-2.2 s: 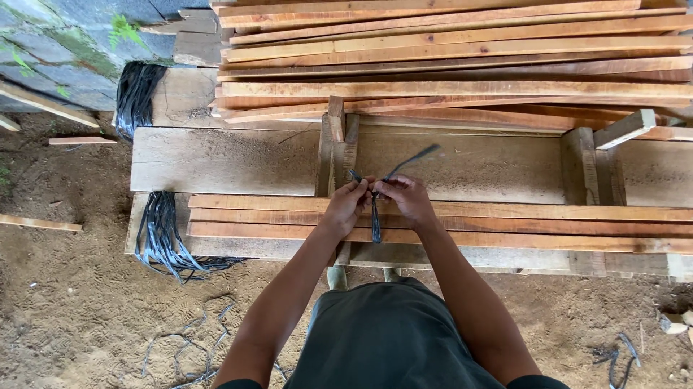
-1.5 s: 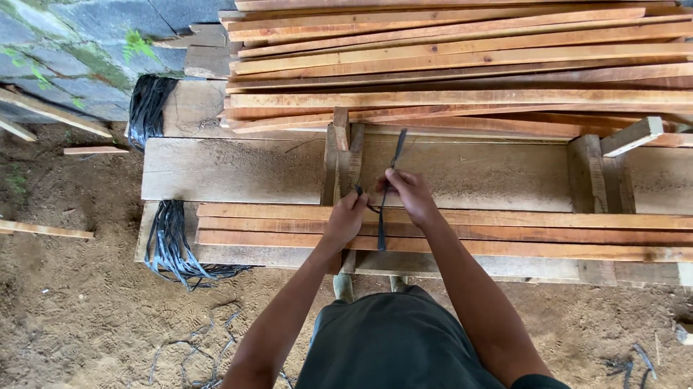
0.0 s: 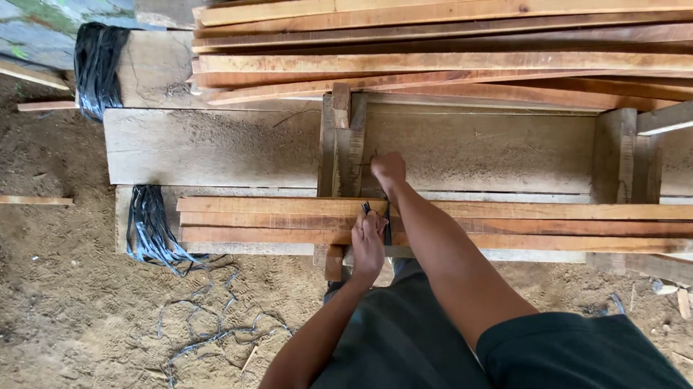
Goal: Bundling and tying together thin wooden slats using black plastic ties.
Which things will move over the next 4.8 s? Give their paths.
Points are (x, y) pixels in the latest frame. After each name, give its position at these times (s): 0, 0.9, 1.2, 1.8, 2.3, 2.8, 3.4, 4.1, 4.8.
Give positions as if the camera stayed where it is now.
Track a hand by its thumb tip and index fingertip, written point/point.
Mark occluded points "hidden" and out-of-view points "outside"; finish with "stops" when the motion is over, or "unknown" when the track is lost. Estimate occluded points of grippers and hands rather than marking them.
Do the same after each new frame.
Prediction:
left hand: (366, 210)/(372, 232) (361, 204)/(373, 193) (393, 226)/(377, 193) (385, 211)/(383, 195) (360, 197)/(378, 204) (358, 196)/(375, 204) (366, 198)/(375, 219) (374, 198)/(377, 223) (378, 222)/(388, 238)
right hand: (376, 162)/(379, 171) (383, 162)/(378, 175) (385, 161)/(379, 172) (384, 157)/(377, 166) (390, 149)/(381, 159) (386, 161)/(391, 178) (379, 149)/(390, 158) (383, 161)/(382, 172) (371, 168)/(373, 180)

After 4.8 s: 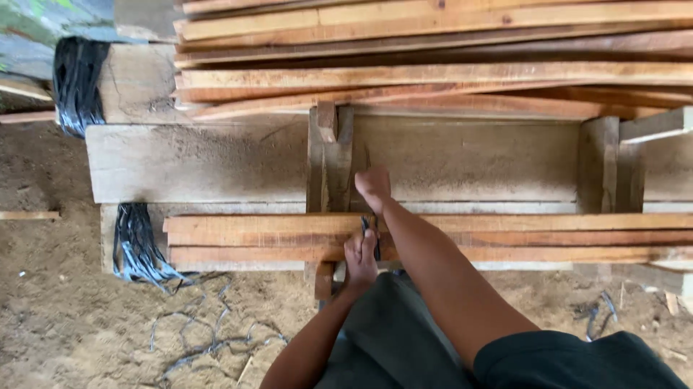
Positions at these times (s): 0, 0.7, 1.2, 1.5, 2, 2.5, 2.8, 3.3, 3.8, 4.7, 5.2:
black plastic tie: (376, 229) (376, 225) (378, 228) (372, 219) (375, 224) (371, 221) (375, 227) (375, 224) (366, 209) (374, 217) (371, 212)
left hand: (368, 231)/(378, 246) (359, 217)/(358, 245) (367, 220)/(361, 250) (360, 207)/(363, 228) (361, 213)/(369, 240) (356, 200)/(361, 220) (359, 214)/(361, 239) (361, 210)/(363, 241) (347, 184)/(352, 205) (356, 170)/(358, 186) (344, 201)/(331, 188)
right hand: (362, 174)/(364, 186) (370, 164)/(371, 176) (369, 168)/(368, 182) (372, 164)/(371, 176) (361, 170)/(364, 179) (368, 166)/(368, 168) (372, 164)/(372, 168) (362, 170)/(363, 180) (389, 157)/(388, 166) (378, 228)/(377, 218) (374, 226)/(376, 210)

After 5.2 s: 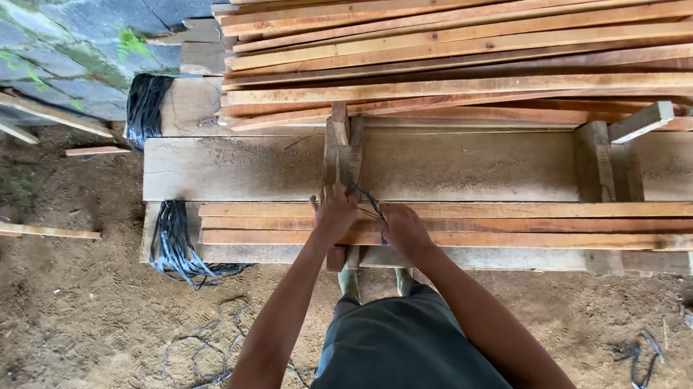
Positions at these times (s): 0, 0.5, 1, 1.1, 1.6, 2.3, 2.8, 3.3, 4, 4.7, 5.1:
left hand: (352, 198)/(341, 188) (366, 206)/(365, 213) (368, 215)/(369, 209) (370, 213)/(372, 209) (377, 204)/(377, 207) (392, 200)/(394, 204) (389, 207)/(390, 198) (384, 204)/(385, 204) (387, 204)/(386, 205) (381, 202)/(377, 194) (384, 200)/(375, 193)
right hand: (379, 221)/(381, 207) (381, 225)/(382, 212) (385, 229)/(380, 214) (385, 231)/(380, 213) (392, 224)/(388, 224) (423, 198)/(410, 204) (386, 167)/(381, 183) (389, 189)/(394, 186) (390, 208)/(388, 191) (389, 207)/(385, 202) (392, 204)/(389, 199)

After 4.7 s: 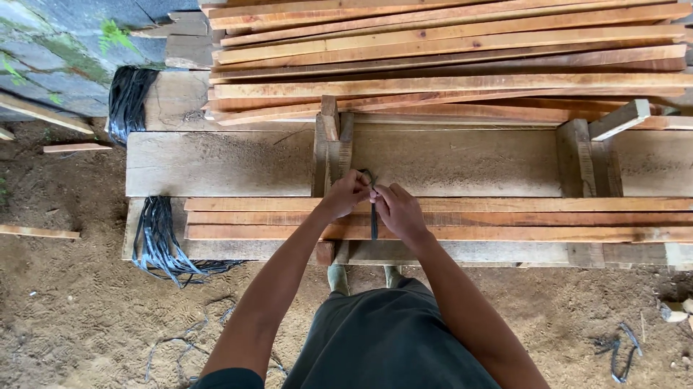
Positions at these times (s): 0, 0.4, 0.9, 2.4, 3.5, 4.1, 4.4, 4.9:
left hand: (371, 192)/(367, 184) (374, 191)/(365, 183) (370, 193)/(361, 181) (367, 193)/(365, 191) (369, 202)/(370, 205) (366, 196)/(368, 201) (368, 203)/(370, 206) (363, 188)/(370, 195)
right hand: (379, 196)/(375, 191) (382, 193)/(378, 188) (379, 197)/(374, 193) (382, 166)/(380, 172) (363, 175)/(365, 183) (371, 162)/(383, 168) (365, 165)/(373, 173) (393, 158)/(390, 168)

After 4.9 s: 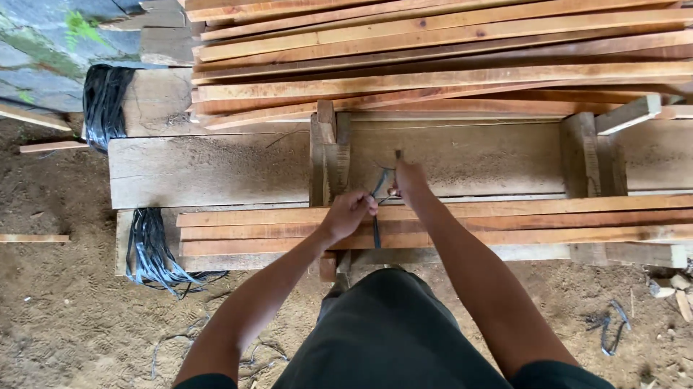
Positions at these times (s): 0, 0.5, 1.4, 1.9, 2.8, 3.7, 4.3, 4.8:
left hand: (371, 198)/(378, 205) (369, 186)/(373, 195) (362, 196)/(365, 194) (372, 200)/(369, 205) (380, 197)/(385, 188) (375, 198)/(371, 201) (379, 199)/(369, 197) (377, 207)/(364, 197)
right hand: (398, 162)/(396, 172) (383, 225)/(383, 222) (383, 230)/(373, 208) (382, 228)/(375, 213) (396, 186)/(396, 201) (380, 202)/(381, 195) (381, 207)/(376, 198) (386, 207)/(378, 200)

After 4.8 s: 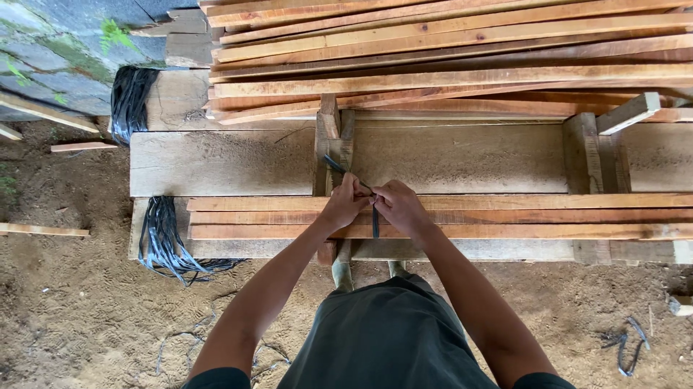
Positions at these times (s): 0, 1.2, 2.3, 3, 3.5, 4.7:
left hand: (372, 200)/(360, 190) (369, 196)/(355, 181) (369, 195)/(351, 185) (371, 196)/(354, 186) (360, 192)/(337, 188) (368, 194)/(362, 189)

